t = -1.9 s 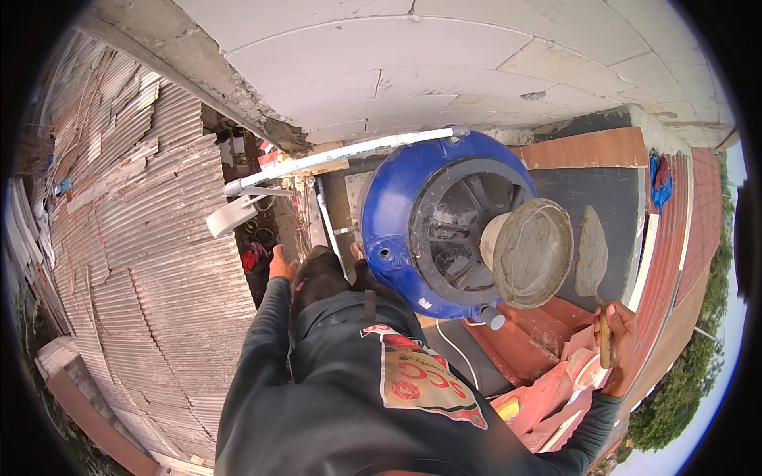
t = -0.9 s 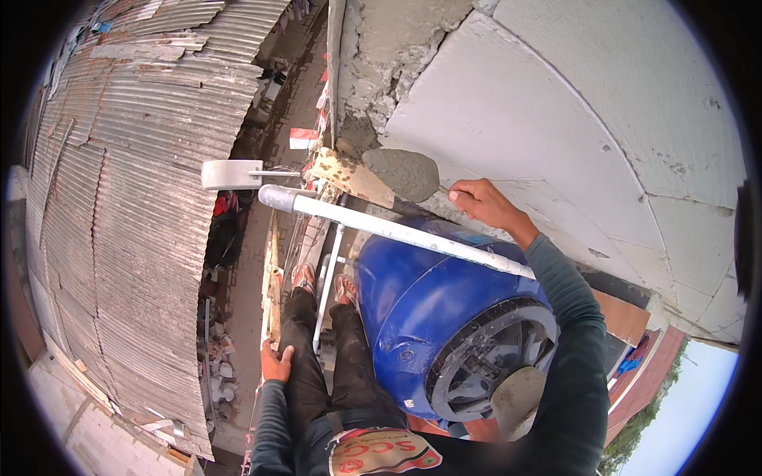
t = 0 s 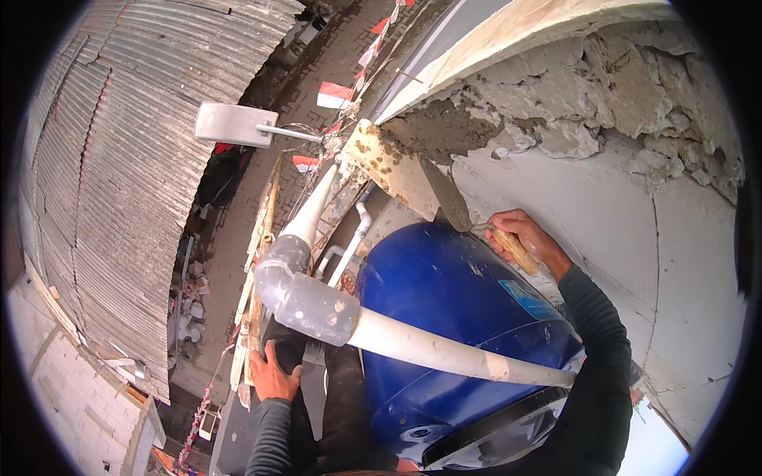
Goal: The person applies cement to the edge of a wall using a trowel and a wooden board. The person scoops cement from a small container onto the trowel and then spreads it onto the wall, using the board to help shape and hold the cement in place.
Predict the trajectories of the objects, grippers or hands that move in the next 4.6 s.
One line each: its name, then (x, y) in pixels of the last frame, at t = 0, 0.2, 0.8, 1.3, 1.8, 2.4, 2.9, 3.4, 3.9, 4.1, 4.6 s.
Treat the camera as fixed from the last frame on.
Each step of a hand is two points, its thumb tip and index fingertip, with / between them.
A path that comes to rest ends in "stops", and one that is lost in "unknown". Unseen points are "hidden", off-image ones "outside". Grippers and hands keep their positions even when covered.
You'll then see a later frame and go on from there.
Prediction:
cement trowel with wooden handle: (456, 209) (451, 219) (425, 172) (429, 172) (403, 227) (420, 191) (451, 167) (529, 199) (621, 475) outside outside
left hand: (299, 370)/(269, 341) (301, 366)/(272, 336) (297, 368)/(276, 346) (297, 366)/(278, 346) (295, 358)/(290, 348) (296, 363)/(276, 342) (297, 360)/(276, 335) (304, 353)/(281, 319) (306, 327)/(290, 291) (296, 315)/(287, 278) (339, 330)/(341, 289)
right hand: (492, 219)/(488, 234) (485, 232)/(484, 247) (436, 184)/(441, 196) (446, 199)/(443, 205) (441, 218)/(440, 234) (433, 209)/(442, 200) (454, 203)/(464, 196) (526, 252)/(540, 242) outside outside outside

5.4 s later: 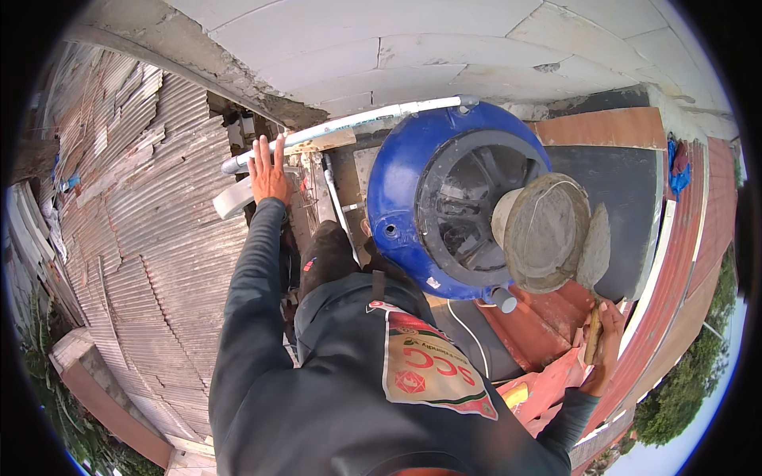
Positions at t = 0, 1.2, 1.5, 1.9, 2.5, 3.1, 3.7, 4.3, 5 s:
cement trowel with wooden handle: (593, 262) (606, 183) (447, 83) (334, 89) (304, 148) (306, 127) (306, 117) (307, 108) (307, 123)
left hand: (279, 172)/(280, 134) (288, 261)/(272, 240) (295, 283)/(276, 266) (307, 287)/(289, 282) (344, 269)/(316, 258) stops
right hand: (606, 302)/(594, 307) (641, 235)/(625, 243) (510, 103)/(507, 120) (374, 81)/(384, 91) (323, 135)/(334, 140) (323, 111)/(333, 117) (324, 116)/(332, 121) (327, 113)/(332, 113) (321, 116)/(327, 123)

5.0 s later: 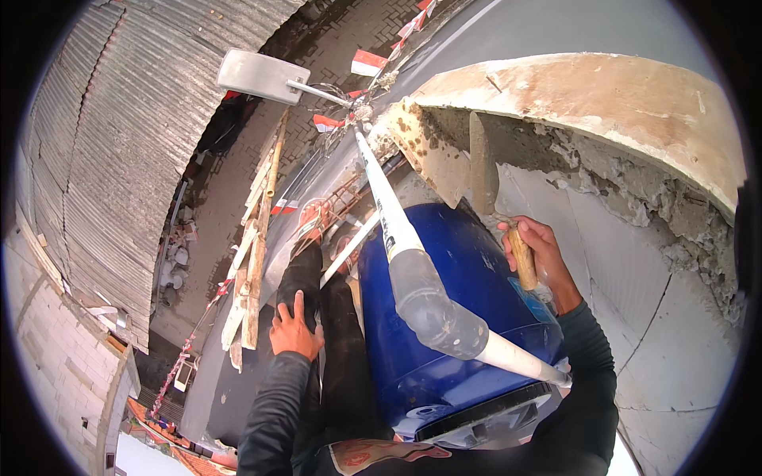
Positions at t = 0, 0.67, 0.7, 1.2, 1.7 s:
cement trowel with wooden handle: (483, 184) (464, 151) (465, 152) (541, 187) (445, 169)
right hand: (512, 221)/(500, 229) (463, 194)/(475, 183) (465, 196)/(477, 185) (519, 250)/(532, 236) (462, 196)/(464, 192)

